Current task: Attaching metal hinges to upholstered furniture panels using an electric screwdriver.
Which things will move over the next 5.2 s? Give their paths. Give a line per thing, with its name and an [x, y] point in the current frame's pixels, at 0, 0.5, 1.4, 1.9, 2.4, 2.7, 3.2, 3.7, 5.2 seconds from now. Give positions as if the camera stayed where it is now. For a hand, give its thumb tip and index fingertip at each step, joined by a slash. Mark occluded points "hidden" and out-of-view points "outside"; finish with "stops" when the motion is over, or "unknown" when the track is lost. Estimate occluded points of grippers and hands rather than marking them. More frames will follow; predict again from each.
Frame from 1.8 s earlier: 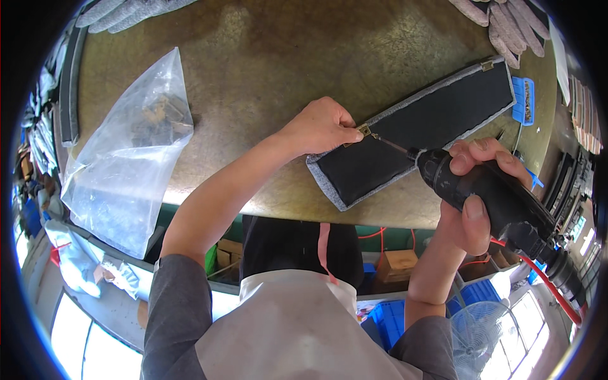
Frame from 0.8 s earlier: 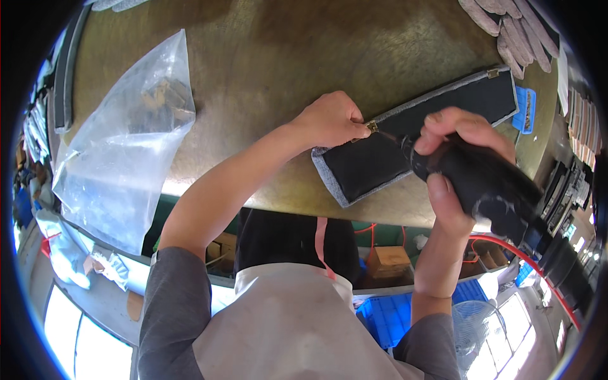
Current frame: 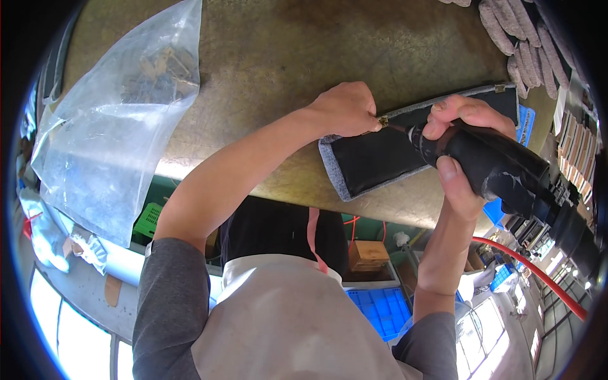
black electric screwdriver: [494, 169] [498, 159] [475, 232] [476, 235] [488, 245] [493, 232] [477, 223] [470, 222] [472, 216]
small brass screw: hidden hidden hidden [360, 190] [381, 169] [391, 144] [372, 137] [357, 137] [367, 135]
left hand: [375, 124]/[360, 126] [373, 126]/[359, 124] [346, 177]/[354, 171] [351, 183]/[357, 184] [352, 169]/[347, 150] [332, 148]/[318, 133] [335, 151]/[324, 142] [340, 150]/[329, 140] [365, 144]/[366, 130]
right hand: [440, 166]/[473, 108] [451, 147]/[485, 100] [478, 248]/[496, 210] [482, 252]/[500, 213] [485, 265]/[515, 227] [469, 237]/[512, 197] [439, 228]/[486, 177] [430, 229]/[480, 174] [435, 217]/[483, 177]

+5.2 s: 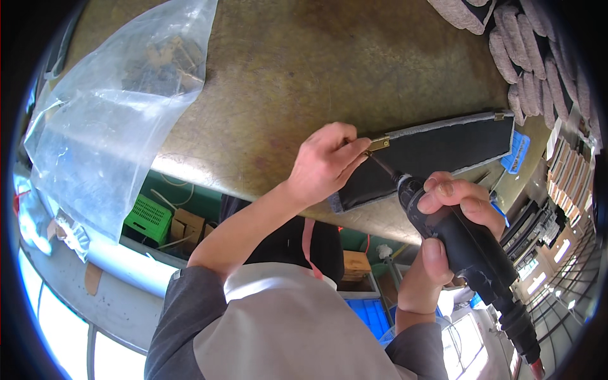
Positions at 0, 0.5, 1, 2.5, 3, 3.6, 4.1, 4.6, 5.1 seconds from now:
black electric screwdriver: [465, 242] [461, 244] [457, 238] [468, 232] [455, 224] [456, 213] [470, 241] [430, 267] [429, 238]
black panel with gray fabric edging: [430, 155] [430, 155] [430, 155] [430, 155] [430, 155] [430, 155] [444, 155] [448, 168] [518, 225]
small brass screw: [369, 153] [363, 154] [351, 152] [359, 145] [347, 147] hidden hidden hidden hidden
left hand: [363, 159]/[366, 146] [342, 170]/[324, 155] [343, 170]/[324, 155] [340, 168]/[328, 138] [344, 171]/[331, 146] [345, 171]/[331, 147] [350, 170]/[342, 145] [370, 187]/[361, 161] [366, 276]/[389, 229]
right hand: [430, 241]/[479, 206] [415, 240]/[462, 197] [408, 231]/[452, 183] [413, 232]/[457, 173] [397, 215]/[434, 168] [397, 208]/[429, 152] [470, 247]/[491, 221] [435, 268]/[443, 256] [435, 236]/[439, 225]

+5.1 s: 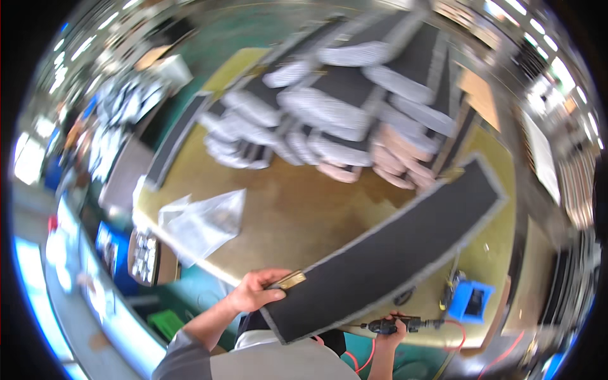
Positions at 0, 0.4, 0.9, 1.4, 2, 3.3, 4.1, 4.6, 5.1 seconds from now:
black electric screwdriver: [394, 325] [376, 305] [345, 305] [335, 300] [373, 313] [398, 319] [398, 314] [390, 316] [383, 321]
black panel with gray fabric edging: [389, 258] [204, 116] [212, 114] [215, 125] [215, 125] [215, 125] [215, 125] [215, 125] hidden
black panel with gray fabric edging: [175, 140] [175, 140] [175, 140] [180, 141] [166, 146] [336, 256] stops
brass hinge: hidden hidden hidden hidden hidden hidden hidden [223, 273] [342, 249]
left hand: [282, 294]/[290, 274] [160, 221]/[166, 196] [198, 139]/[198, 135] [178, 171]/[171, 144] [147, 268]/[159, 236] [227, 224]/[228, 219] [231, 217]/[231, 211] [217, 272]/[220, 278] [336, 255]/[336, 257]
right hand: [398, 321]/[401, 313] [382, 300]/[383, 293] [354, 300]/[356, 292] [343, 293]/[347, 288] [376, 309]/[378, 302] [406, 316]/[403, 308] [407, 311]/[403, 305] [396, 311]/[396, 304] [389, 317]/[390, 310]

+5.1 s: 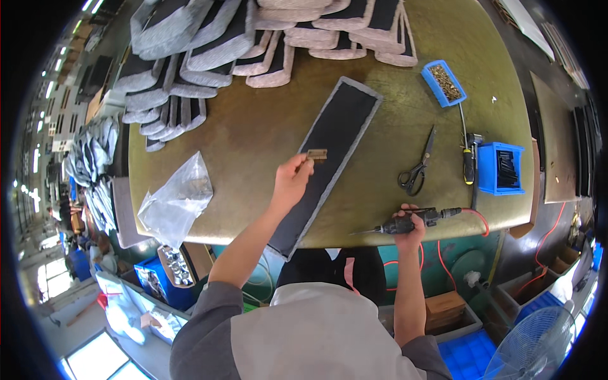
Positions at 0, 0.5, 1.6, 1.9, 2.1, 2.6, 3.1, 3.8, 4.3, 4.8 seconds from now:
black electric screwdriver: [409, 222] [410, 222] [412, 223] [412, 223] [410, 223] [424, 234] [513, 216] [506, 166] [508, 173] [512, 179]
brass hinge: [317, 154] [326, 139] [333, 131] stops
left hand: [313, 163]/[315, 166] [321, 142]/[322, 135] [301, 205]/[295, 195] [299, 206]/[297, 201] [294, 204]/[293, 200] [301, 201]/[298, 187] [436, 92]/[436, 86] [439, 92]/[439, 88] [447, 92]/[447, 94] [424, 136]/[430, 136]
right hand: [414, 216]/[413, 206] [414, 218]/[412, 207] [419, 217]/[415, 205] [419, 217]/[416, 206] [418, 217]/[416, 206] [433, 233]/[433, 219] [522, 225]/[525, 204] [511, 172]/[510, 158] [512, 176]/[511, 162] [522, 185]/[522, 166]

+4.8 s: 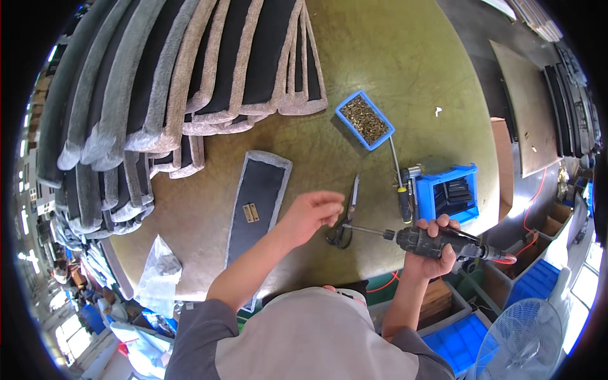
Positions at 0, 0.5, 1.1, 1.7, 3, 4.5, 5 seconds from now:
black electric screwdriver: [437, 243] [411, 307] [362, 340] [375, 260] [373, 256] [280, 213] [271, 208]
brass hinge: [251, 212] [251, 212] [251, 212] [251, 212] [272, 200] stops
small brass screw: hidden [319, 268] [284, 289] [288, 256] [292, 252] [247, 200] [240, 200]
left hand: [334, 205]/[342, 201] [311, 267]/[318, 268] [278, 286]/[286, 291] [252, 249]/[265, 247] [271, 204]/[267, 192] [273, 200]/[272, 196] [274, 200]/[273, 197]
right hand: [449, 250]/[455, 223] [419, 316]/[433, 290] [369, 351]/[385, 328] [391, 269]/[395, 233] [381, 267]/[390, 233] [277, 236]/[286, 193] [265, 221]/[276, 183]

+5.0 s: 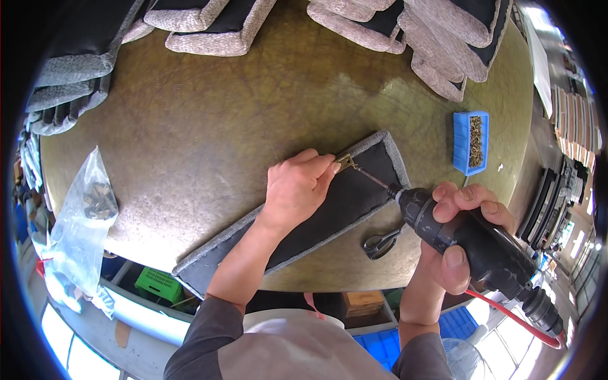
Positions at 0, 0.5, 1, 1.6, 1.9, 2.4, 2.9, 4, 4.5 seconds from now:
black electric screwdriver: [473, 244] [469, 237] [457, 223] [450, 217] [462, 205] [476, 273] [462, 272] [452, 299] [440, 271]
small brass screw: [352, 164] [348, 164] [330, 162] [326, 161] hidden hidden hidden hidden hidden
left hand: [334, 167]/[333, 161] [336, 168]/[333, 163] [338, 165]/[332, 165] [338, 165]/[331, 169] [339, 164]/[330, 169] [323, 183]/[327, 165] [328, 226]/[339, 222] [342, 193]/[357, 197] [338, 178]/[353, 175]
right hand: [453, 261]/[496, 209] [447, 251]/[489, 192] [405, 236]/[447, 157] [395, 227]/[437, 162] [405, 208]/[443, 144] [472, 286]/[502, 244] [466, 284]/[487, 242] [435, 317]/[484, 276] [410, 278]/[460, 231]

